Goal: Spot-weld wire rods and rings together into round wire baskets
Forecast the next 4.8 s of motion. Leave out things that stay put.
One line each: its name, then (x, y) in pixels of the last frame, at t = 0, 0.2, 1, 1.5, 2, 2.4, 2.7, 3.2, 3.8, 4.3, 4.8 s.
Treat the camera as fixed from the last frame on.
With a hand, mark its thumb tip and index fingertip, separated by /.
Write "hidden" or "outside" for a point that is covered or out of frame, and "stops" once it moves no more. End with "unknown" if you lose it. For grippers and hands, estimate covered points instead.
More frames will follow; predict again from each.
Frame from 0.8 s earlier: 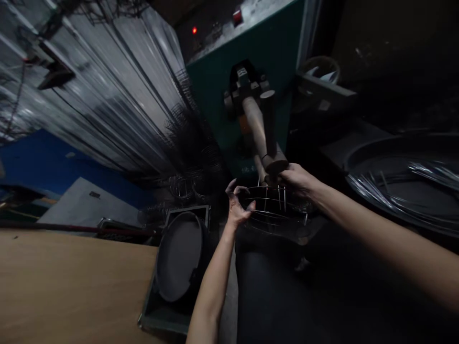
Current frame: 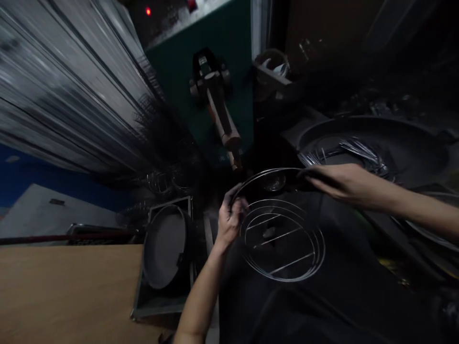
round wire basket: (283, 239) (296, 251) (278, 241) (275, 243) (277, 238) (252, 194) (247, 181) (246, 179) (242, 182) (240, 181) (249, 189)
long bent wire rod: (273, 172) (264, 179) hidden hidden (268, 191) hidden hidden hidden hidden hidden hidden
left hand: (244, 201)/(239, 186) (270, 201)/(273, 196) (280, 194)/(284, 198) (271, 207)/(275, 202) (272, 248)/(261, 222) (250, 199)/(234, 184) (245, 189)/(227, 174) (242, 184)/(226, 166) (236, 185)/(219, 173) (231, 183)/(212, 170) (234, 205)/(226, 177)
right hand: (308, 179)/(296, 176) (267, 174)/(258, 173) (279, 213)/(275, 212) (265, 226)/(273, 228) (257, 215)/(267, 214) unknown

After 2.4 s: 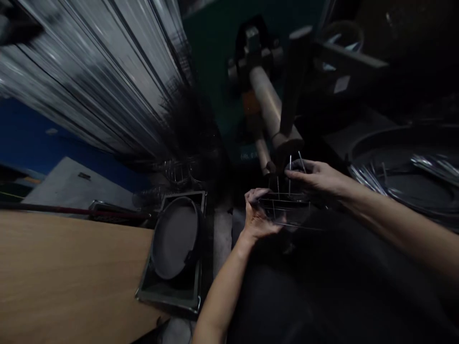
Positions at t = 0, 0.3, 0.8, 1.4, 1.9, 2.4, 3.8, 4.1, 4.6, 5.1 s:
round wire basket: (288, 210) (283, 193) (283, 189) (277, 192) (274, 191) (285, 203) (326, 323) (333, 323) (343, 336) (333, 320)
left hand: (283, 215)/(267, 194) (277, 201)/(259, 179) (275, 194)/(259, 169) (266, 194)/(248, 177) (261, 190)/(240, 172) (260, 217)/(255, 182) (279, 218)/(287, 203) (279, 207)/(285, 195) (256, 193)/(269, 180) (262, 184)/(269, 178)

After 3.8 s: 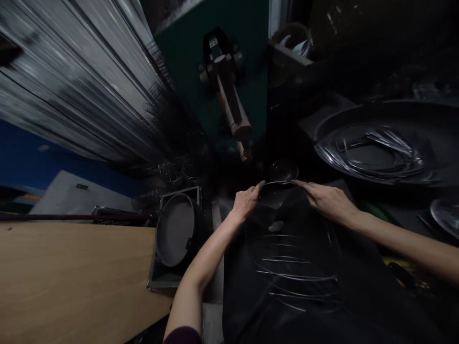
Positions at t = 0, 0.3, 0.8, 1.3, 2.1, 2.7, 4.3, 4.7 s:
round wire basket: (296, 268) (299, 265) (301, 268) (295, 260) (296, 253) (286, 249) hidden (252, 190)
left hand: (258, 196)/(263, 183) (256, 187)/(260, 176) (235, 177)/(244, 165) (238, 169)/(244, 164) (237, 166)/(239, 165) (235, 166)/(236, 167) unknown
right hand: (304, 192)/(291, 182) (296, 183)/(278, 171) (281, 169)/(261, 160) (278, 164)/(259, 155) (274, 160)/(258, 154) (265, 158)/(264, 160) outside unknown

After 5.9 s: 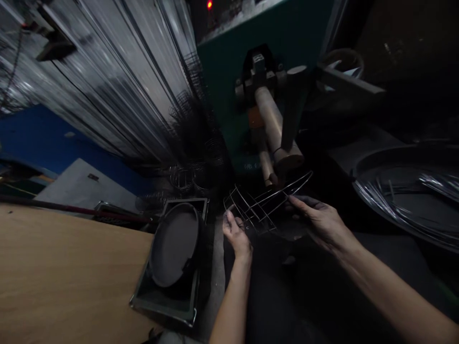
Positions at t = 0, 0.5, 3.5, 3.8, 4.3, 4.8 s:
round wire basket: (251, 210) (251, 213) (257, 226) (254, 225) (250, 218) (247, 214)
short straight wire rod: hidden hidden (378, 234) (304, 202) (289, 197) (284, 190)
left hand: (229, 211)/(234, 209) (231, 207)/(237, 207) (233, 222)/(239, 224) (230, 222)/(236, 226) (228, 211)/(234, 213) (227, 204)/(234, 208)
right hand: (289, 197)/(290, 197) (286, 196)/(289, 196) (381, 234)/(380, 238) (302, 204)/(303, 206) (287, 202)/(292, 200) (283, 194)/(290, 194)

